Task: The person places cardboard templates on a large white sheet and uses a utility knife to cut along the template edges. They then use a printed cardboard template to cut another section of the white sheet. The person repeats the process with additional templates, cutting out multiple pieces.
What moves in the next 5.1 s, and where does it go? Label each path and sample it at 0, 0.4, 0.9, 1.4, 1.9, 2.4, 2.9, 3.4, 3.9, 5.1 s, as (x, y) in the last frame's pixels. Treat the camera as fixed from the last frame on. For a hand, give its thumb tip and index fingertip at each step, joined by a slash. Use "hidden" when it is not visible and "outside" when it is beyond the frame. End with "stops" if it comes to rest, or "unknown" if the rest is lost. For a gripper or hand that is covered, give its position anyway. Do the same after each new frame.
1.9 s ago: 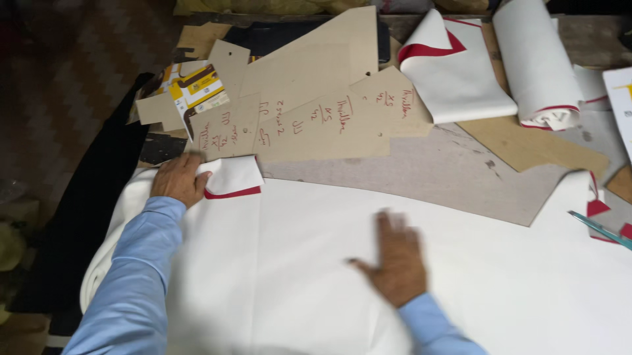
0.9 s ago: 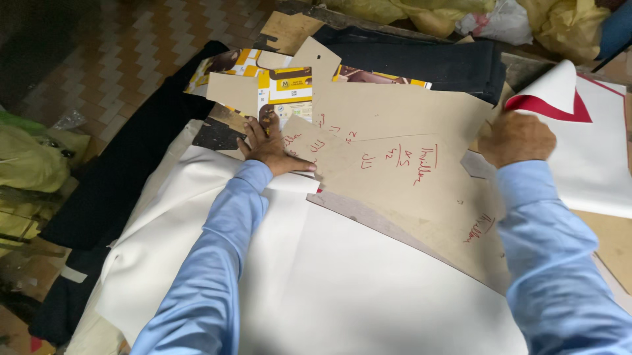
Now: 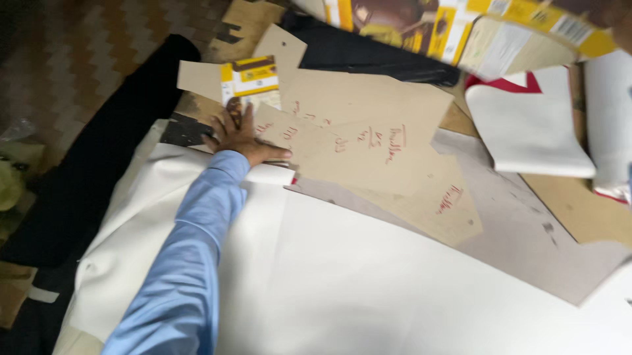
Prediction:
long tapered Magnum-printed template: (454, 30) (391, 260) (390, 286) (408, 278) (412, 326) (423, 320) (420, 314) (441, 311) (430, 312) (429, 299)
left hand: (290, 158)/(247, 101) (330, 228)/(311, 200) (264, 339)/(310, 256) (365, 289)/(397, 264) (381, 270)/(396, 256) (288, 332)/(292, 271) (285, 344)/(277, 272) (290, 341)/(288, 271) (354, 299)/(363, 225) (356, 288)/(364, 215)
right hand: (546, 17)/(545, 6) outside outside outside outside outside outside outside outside outside

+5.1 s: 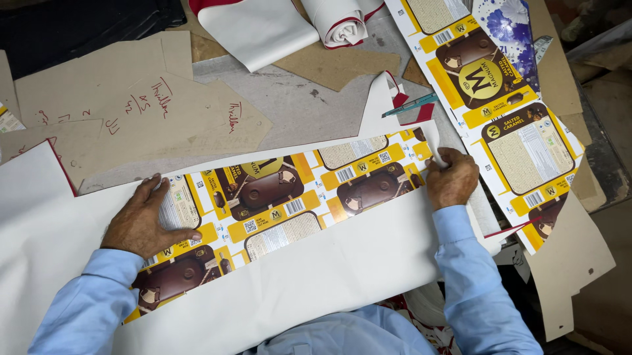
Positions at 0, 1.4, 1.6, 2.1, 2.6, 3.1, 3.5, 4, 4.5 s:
long tapered Magnum-printed template: (276, 205) (282, 205) (287, 205) (297, 199) (290, 204) (263, 200) stops
teal utility knife: (411, 105) (411, 105) (411, 105) (411, 105) (411, 105) (383, 107) (285, 160) (190, 198) (97, 235)
left hand: (198, 241)/(163, 181) (199, 246)/(162, 183) (201, 246)/(167, 185) (197, 253)/(162, 192) (196, 250)/(164, 201) (213, 266)/(164, 216) (216, 265)/(165, 210) (237, 237)/(206, 214) (241, 242)/(216, 225)
right hand: (430, 161)/(440, 152) (424, 183)/(429, 170) (429, 184)/(435, 174) (434, 188)/(438, 181) (429, 185)/(431, 175) (391, 111)/(381, 100) (263, 161)/(258, 158) (107, 288)/(83, 309) (106, 287)/(88, 296)

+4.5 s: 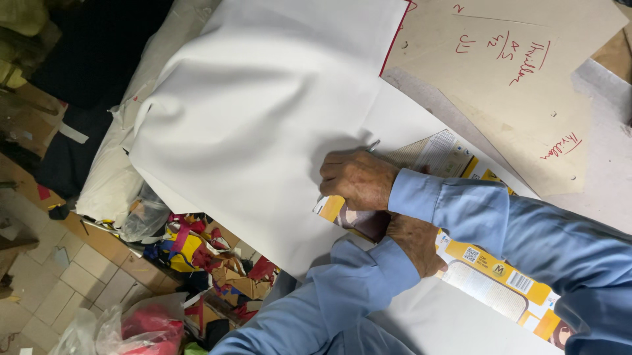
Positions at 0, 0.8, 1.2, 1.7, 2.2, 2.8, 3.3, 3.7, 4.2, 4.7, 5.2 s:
teal utility knife: (367, 149) (473, 129) (510, 109) hidden hidden hidden outside outside outside outside outside
left hand: (446, 273)/(432, 229) (443, 279)/(450, 195) (449, 279)/(453, 195) (441, 284)/(451, 195) (443, 285)/(454, 193) (440, 279)/(448, 190) (431, 271)/(441, 187) (437, 274)/(452, 198) outside outside outside
right hand: (344, 199)/(332, 194) (431, 158)/(417, 150) (489, 127)/(477, 122) (456, 154)/(451, 146) (508, 211)/(507, 203) outside outside outside outside outside outside

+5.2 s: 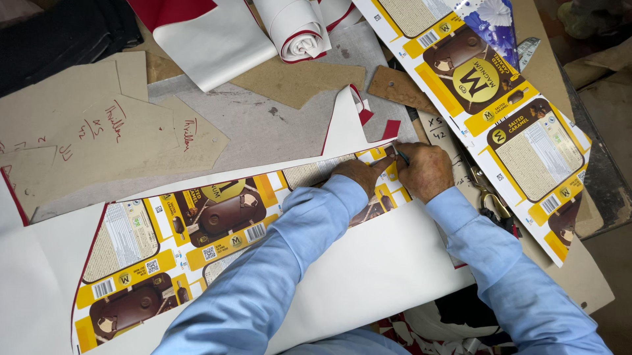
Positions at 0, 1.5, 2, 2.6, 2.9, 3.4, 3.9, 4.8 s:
long tapered Magnum-printed template: (237, 234) (237, 234) (237, 234) (237, 234) (237, 234) (237, 234) (237, 234) (231, 219)
teal utility knife: (402, 156) hidden (117, 347) (151, 331) (244, 281) (282, 265) (425, 195) hidden
left hand: (370, 191)/(390, 154) (94, 314)/(110, 273) (76, 324)/(108, 246) (67, 328)/(95, 254) (80, 302)/(101, 257) (197, 269)/(236, 245) (192, 278)/(238, 244) (120, 312)/(61, 291)
right hand: (398, 159)/(396, 144) (329, 224)/(325, 207) outside (124, 352)/(97, 349) (229, 296)/(204, 290) (262, 284)/(240, 276) (428, 201)/(409, 194) (352, 182)/(362, 169)

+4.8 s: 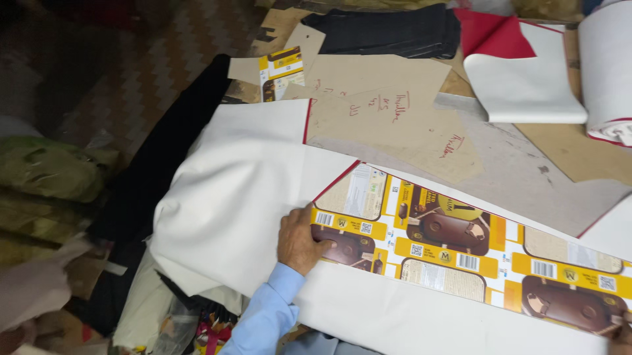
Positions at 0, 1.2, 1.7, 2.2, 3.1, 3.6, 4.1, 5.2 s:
long tapered Magnum-printed template: (464, 247) outside outside stops
teal utility knife: hidden hidden hidden hidden hidden (521, 261) (439, 178) (526, 215)
tapered white cut panel: hidden (475, 248) (469, 246) (467, 235) (477, 247) (402, 231) (361, 231) (528, 92)
thin white offcut strip: hidden (495, 199) (495, 199) (495, 199) (495, 199) (495, 199) (498, 197) (531, 200)
left hand: (330, 248)/(310, 206) (334, 237)/(323, 203) (328, 221)/(312, 197) (314, 227)/(312, 210) (306, 242)/(314, 225) (310, 233)/(321, 229) (355, 238)/(338, 228) (487, 139)/(453, 90)
right hand: (582, 295)/(609, 292) outside (614, 295)/outside (630, 283)/outside unknown

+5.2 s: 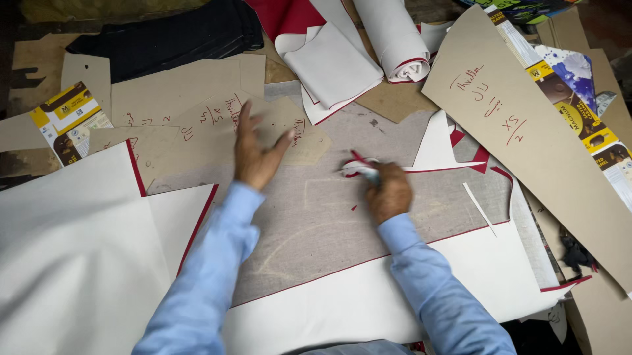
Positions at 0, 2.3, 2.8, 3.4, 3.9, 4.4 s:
large white sheet with red backing: (257, 320) (223, 347) (220, 283) (248, 275) (235, 253) (235, 253)
teal utility knife: (370, 175) (482, 237) (482, 182) (459, 188) stops
left hand: (294, 134)/(246, 101) (47, 310)/(45, 280) unknown
right hand: (378, 184)/(379, 168) (466, 230)/(477, 234) (476, 179)/(494, 181) (382, 201)/(423, 166) (420, 242)/(470, 219) (223, 82)/(248, 76)

